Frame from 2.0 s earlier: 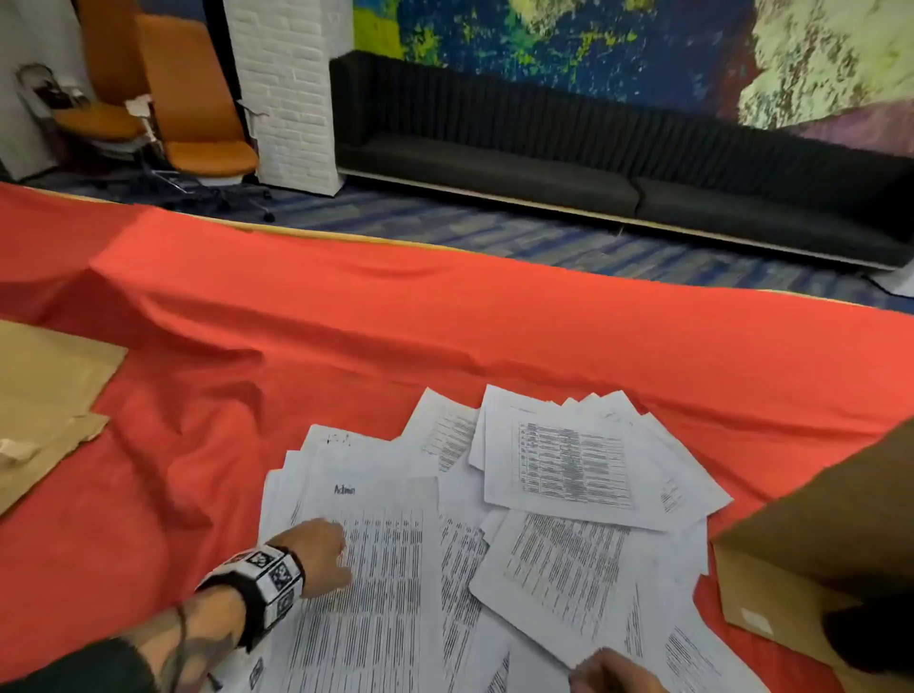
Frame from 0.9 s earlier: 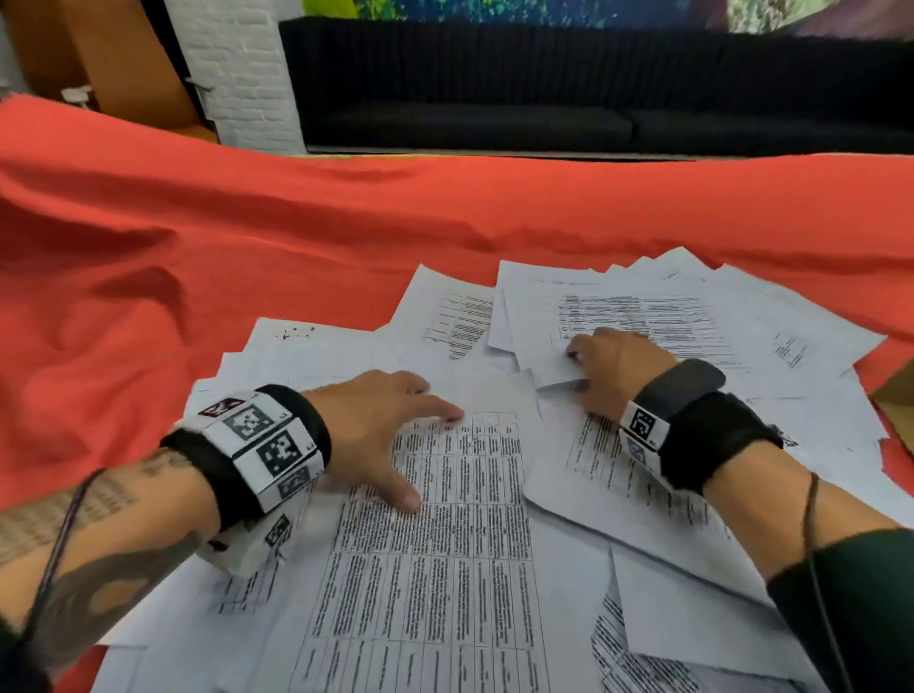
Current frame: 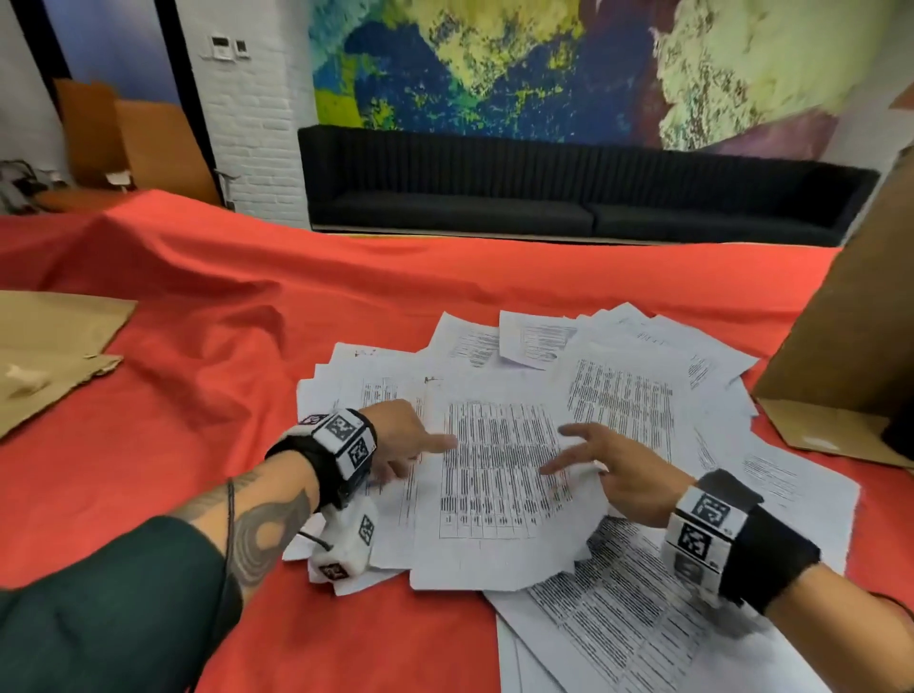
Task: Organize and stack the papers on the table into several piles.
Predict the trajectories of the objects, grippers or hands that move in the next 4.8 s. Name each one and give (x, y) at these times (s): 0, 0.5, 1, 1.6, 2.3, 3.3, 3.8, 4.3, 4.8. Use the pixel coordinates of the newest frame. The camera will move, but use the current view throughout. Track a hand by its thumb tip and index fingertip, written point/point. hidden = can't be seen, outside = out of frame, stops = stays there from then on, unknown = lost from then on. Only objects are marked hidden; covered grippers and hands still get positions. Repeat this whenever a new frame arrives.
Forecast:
bunch of printed sheets: (500, 472) (477, 454) (472, 441) (460, 428) (474, 399) (506, 313) (513, 322) (499, 318) (196, 447)
left hand: (461, 436)/(413, 458) (437, 490)/(405, 428) (435, 421)/(406, 415) (418, 401)/(404, 403) (423, 407)/(410, 400) (464, 269)/(451, 258) (475, 322)/(451, 326) (442, 333)/(436, 331) (156, 444)/(120, 443)
right hand: (589, 482)/(537, 483) (546, 430)/(521, 422) (540, 452)/(528, 446) (608, 391)/(604, 404) (485, 518)/(472, 474) (574, 282)/(602, 263) (567, 341)/(581, 326) (553, 349)/(562, 339) (453, 532)/(439, 449)

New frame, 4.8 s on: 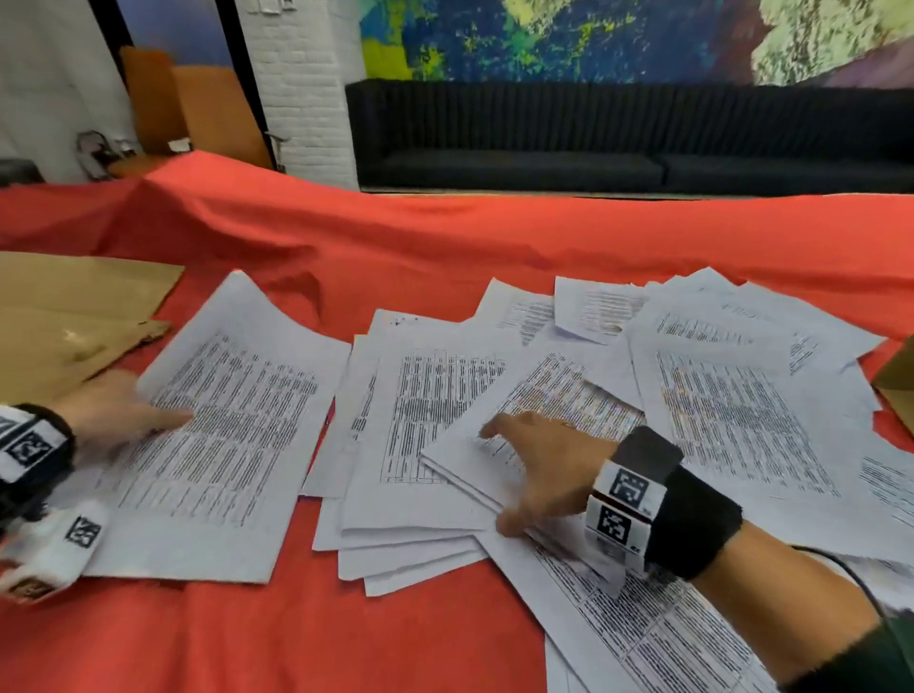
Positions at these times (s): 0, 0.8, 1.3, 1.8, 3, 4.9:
bunch of printed sheets: (217, 432) (214, 404) stops
bunch of printed sheets: (436, 414) (436, 414) (443, 410) (453, 393) (649, 354) (645, 122)
left hand: (197, 415)/(165, 411) (391, 392)/(342, 404) (429, 403)/(375, 382) (438, 387)/(423, 373) (537, 364)/(489, 358) (634, 42)/outside
right hand: (499, 533)/(484, 435) (544, 510)/(500, 452) (550, 511)/(510, 451) (551, 511)/(514, 450) (706, 353)/(707, 345) (804, 142)/(851, 93)

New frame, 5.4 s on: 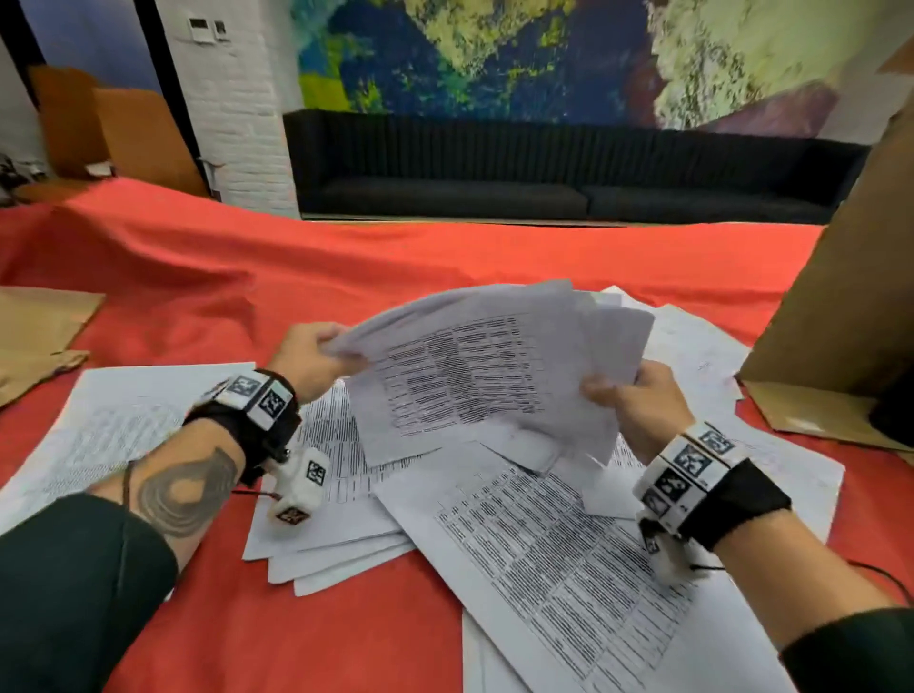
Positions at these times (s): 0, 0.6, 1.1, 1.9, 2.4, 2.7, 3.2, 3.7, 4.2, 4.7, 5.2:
bunch of printed sheets: (486, 372) (476, 366) (472, 340) (458, 369) (428, 305) (465, 253) (431, 330) (231, 336) (110, 486) (150, 420) (150, 420)
left hand: (364, 366)/(357, 352) (400, 304)/(385, 291) (377, 303)/(342, 280) (391, 347)/(376, 327) (458, 285)/(427, 287) (436, 207)/(426, 201) (440, 338)/(422, 349) (205, 351)/(176, 354) (102, 473)/(14, 440) (363, 386)/(334, 377) (434, 410)/(417, 403)
right hand: (582, 391)/(581, 369) (584, 372)/(590, 344) (599, 337)/(611, 326) (592, 373)/(592, 346) (597, 236)/(576, 218) (597, 258)/(633, 220) (551, 362)/(548, 331) (509, 450)/(505, 417) (515, 456)/(513, 428) (549, 402)/(548, 404) (578, 471)/(584, 415)

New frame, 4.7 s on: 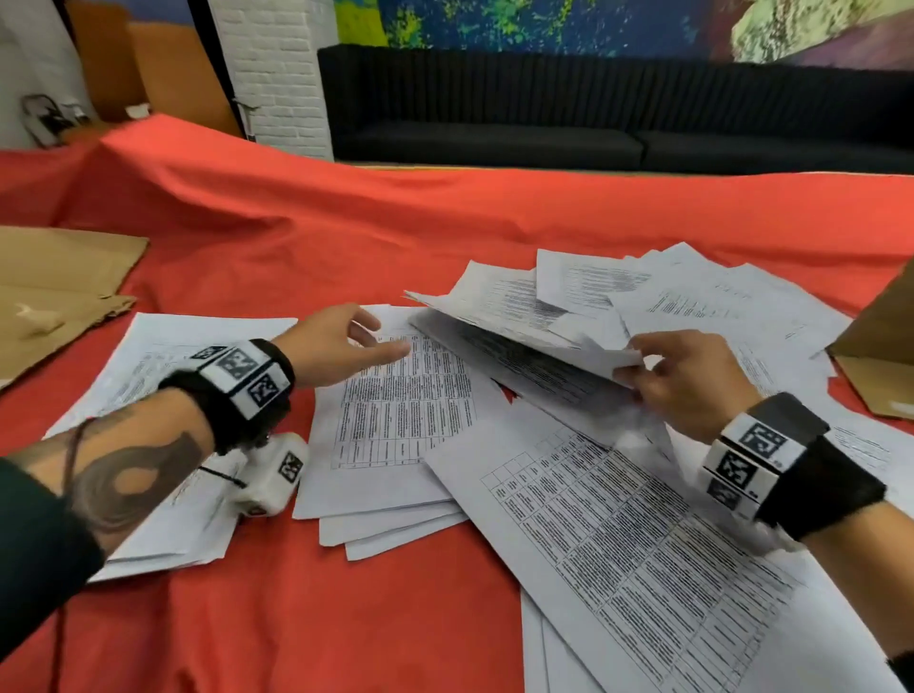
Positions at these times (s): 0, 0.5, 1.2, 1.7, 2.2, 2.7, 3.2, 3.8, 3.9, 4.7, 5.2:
bunch of printed sheets: hidden (528, 395) (560, 413) (515, 352) (549, 297) (549, 267) (563, 249) (604, 214) (603, 221) (576, 279) (593, 247)
left hand: (413, 345)/(380, 334) (486, 374)/(465, 364) (500, 320)/(497, 362) (464, 320)/(458, 287) (471, 277)/(467, 238) (469, 183)/(461, 147) (516, 169)/(496, 154) (515, 186)/(492, 161) (524, 225)/(513, 194) (535, 266)/(516, 237) (562, 176)/(555, 137)
right hand: (618, 371)/(620, 374) (647, 448)/(656, 386) (585, 435)/(581, 432) (625, 370)/(654, 353) (653, 218)/(684, 157) (671, 148)/(730, 92) (705, 167)/(789, 87) (721, 169)/(776, 105) (694, 207)/(717, 154) (682, 225)/(697, 186) (729, 160)/(767, 105)

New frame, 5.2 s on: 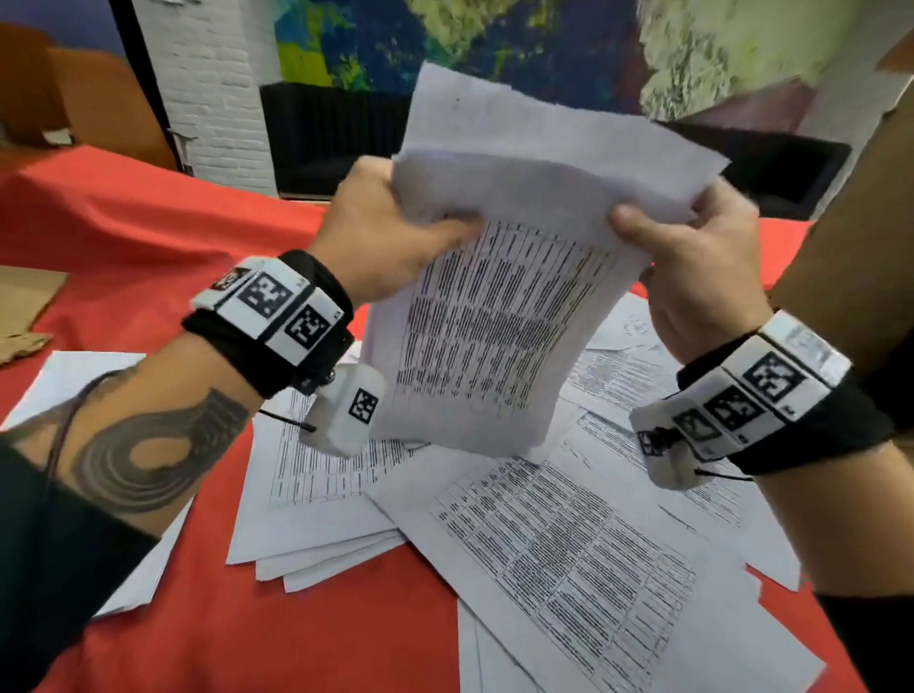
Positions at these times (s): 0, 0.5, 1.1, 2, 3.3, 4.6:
bunch of printed sheets: (507, 286) (489, 301) (583, 177) (505, 358) (517, 241) (84, 444)
left hand: (476, 227)/(470, 194) (497, 191)/(492, 199) (412, 188)/(368, 159) (408, 286)/(396, 295) (452, 227)/(438, 212) (52, 431)/(21, 429)
right hand: (606, 218)/(631, 176) (563, 208)/(587, 204) (741, 113)/(744, 117) (614, 347)/(635, 291) (592, 278)/(591, 236) (480, 434)/(461, 380)

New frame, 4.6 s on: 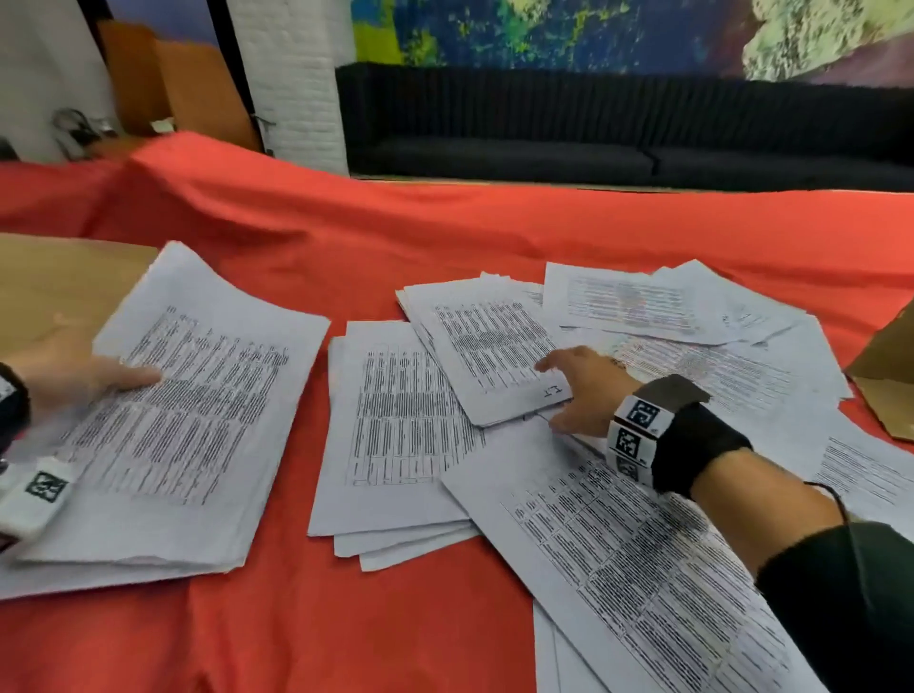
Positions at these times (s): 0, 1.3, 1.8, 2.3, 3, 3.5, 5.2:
bunch of sheets marked IT: (493, 350) (542, 301) (526, 278) (564, 307) (580, 332) (578, 303) (565, 290)
left hand: (160, 393)/(136, 390) (526, 350)/(517, 365) (533, 273)/(551, 276) (552, 293)/(550, 308) (633, 378)/(620, 275) (573, 273)/(548, 240) (517, 314)/(506, 312)
right hand: (556, 426)/(536, 368) (568, 345)/(582, 373) (522, 400)/(527, 410) (648, 275)/(619, 235) (663, 175)/(583, 234) (604, 266)/(678, 222) (608, 336)/(615, 299)

